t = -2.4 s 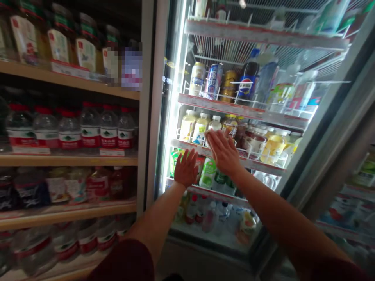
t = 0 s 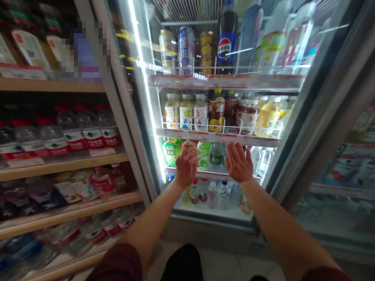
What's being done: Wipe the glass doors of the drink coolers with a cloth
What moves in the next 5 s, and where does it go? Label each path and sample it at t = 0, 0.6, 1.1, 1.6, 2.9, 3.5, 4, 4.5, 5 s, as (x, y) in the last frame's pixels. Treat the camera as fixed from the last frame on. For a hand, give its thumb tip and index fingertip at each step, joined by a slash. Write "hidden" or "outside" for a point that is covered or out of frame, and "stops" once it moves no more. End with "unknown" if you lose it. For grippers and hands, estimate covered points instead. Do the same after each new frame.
small pale wiping cloth: (188, 148) (174, 160) (172, 171) (192, 149) (192, 117) (165, 120) (168, 150) (201, 166) (213, 156)
left hand: (198, 164)/(199, 153) (181, 172)/(177, 161) (180, 180)/(175, 169) (196, 163)/(195, 150) (196, 136)/(198, 124) (176, 138)/(172, 122) (178, 164)/(175, 152) (201, 177)/(207, 169) (216, 169)/(220, 156)

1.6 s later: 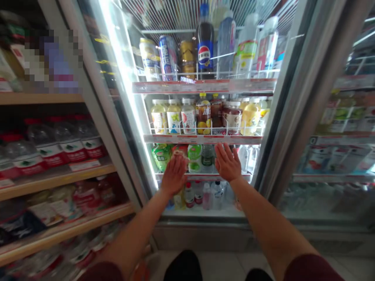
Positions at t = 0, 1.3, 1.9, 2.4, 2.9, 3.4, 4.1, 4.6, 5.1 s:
small pale wiping cloth: (179, 155) (176, 123) (149, 129) (155, 158) (191, 171) (202, 159) (211, 136) (209, 135) (197, 146)
left hand: (185, 168)/(182, 156) (182, 142)/(183, 129) (162, 146)/(156, 130) (167, 171)/(162, 159) (192, 182)/(197, 173) (205, 172)/(207, 159) (216, 155)/(216, 139) (212, 154)/(215, 140) (192, 157)/(200, 148)
right hand: (216, 159)/(215, 147) (216, 159)/(214, 147) (217, 159)/(216, 147) (217, 160)/(216, 148) (217, 159)/(216, 148) (216, 159)/(216, 147) (234, 155)/(238, 142) stops

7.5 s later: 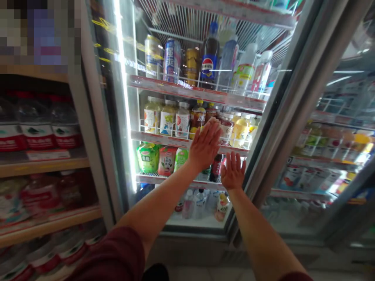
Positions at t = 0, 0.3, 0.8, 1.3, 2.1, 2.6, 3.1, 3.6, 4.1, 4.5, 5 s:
small pale wiping cloth: (214, 125) (211, 160) (193, 156) (179, 159) (127, 127) (157, 140) (191, 142) (209, 131) (199, 122) (191, 152) (163, 161)
left hand: (218, 151)/(221, 135) (209, 173)/(216, 161) (194, 168)/(199, 154) (179, 171)/(184, 158) (143, 150)/(137, 133) (165, 159)/(163, 145) (193, 162)/(196, 149) (206, 152)/(215, 140) (199, 144)/(207, 131) (183, 161)/(194, 154) (163, 170)/(170, 160)

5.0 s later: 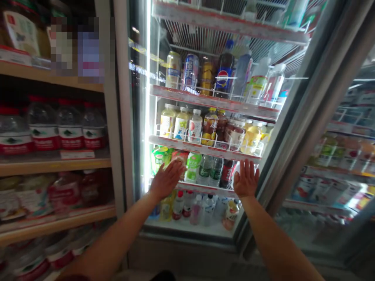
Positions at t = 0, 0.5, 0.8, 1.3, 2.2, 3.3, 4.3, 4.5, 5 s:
small pale wiping cloth: (179, 164) (161, 192) (175, 144) (204, 152) (234, 114) (187, 144) (180, 122) (205, 113) (198, 149)
left hand: (178, 173)/(185, 164) (166, 198)/(168, 186) (181, 164)/(180, 151) (205, 171)/(211, 159) (223, 125)/(231, 117) (192, 160)/(189, 141) (157, 148)/(150, 132) stops
right hand: (236, 172)/(241, 160) (237, 172)/(241, 160) (237, 172)/(241, 160) (236, 171)/(240, 159) (236, 171)/(240, 159) (221, 166)/(224, 152) (189, 135)/(176, 122) (203, 132)/(197, 115) (212, 152)/(200, 143)

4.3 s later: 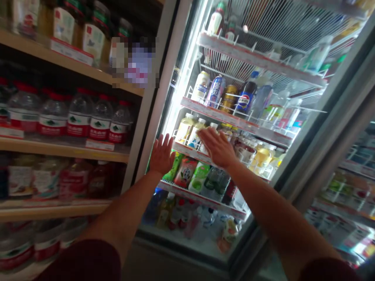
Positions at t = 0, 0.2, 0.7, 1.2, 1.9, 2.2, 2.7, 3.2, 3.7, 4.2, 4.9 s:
small pale wiping cloth: (203, 133) (228, 129) (214, 161) (241, 159) (229, 151) (230, 122) (203, 126) (213, 150) (236, 162) (196, 176) (199, 211)
right hand: (208, 146)/(201, 133) (221, 146)/(221, 130) (226, 166)/(218, 156) (245, 170)/(240, 159) (240, 155)/(233, 143) (231, 135)/(228, 120) (213, 132)/(204, 119) (219, 164)/(212, 153) (230, 181)/(229, 168) (198, 196)/(190, 183) (208, 214)/(196, 207)

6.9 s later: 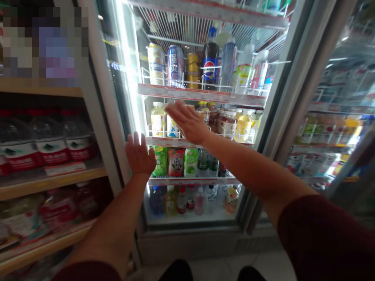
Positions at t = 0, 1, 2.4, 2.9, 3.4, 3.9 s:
small pale wiping cloth: (171, 108) (215, 83) (171, 181) (198, 178) (228, 166) (205, 175)
right hand: (183, 122)/(167, 109) (215, 106)/(208, 90) (182, 182)/(166, 181) (209, 182)/(196, 178) (236, 179)/(226, 171) (207, 191)/(199, 183)

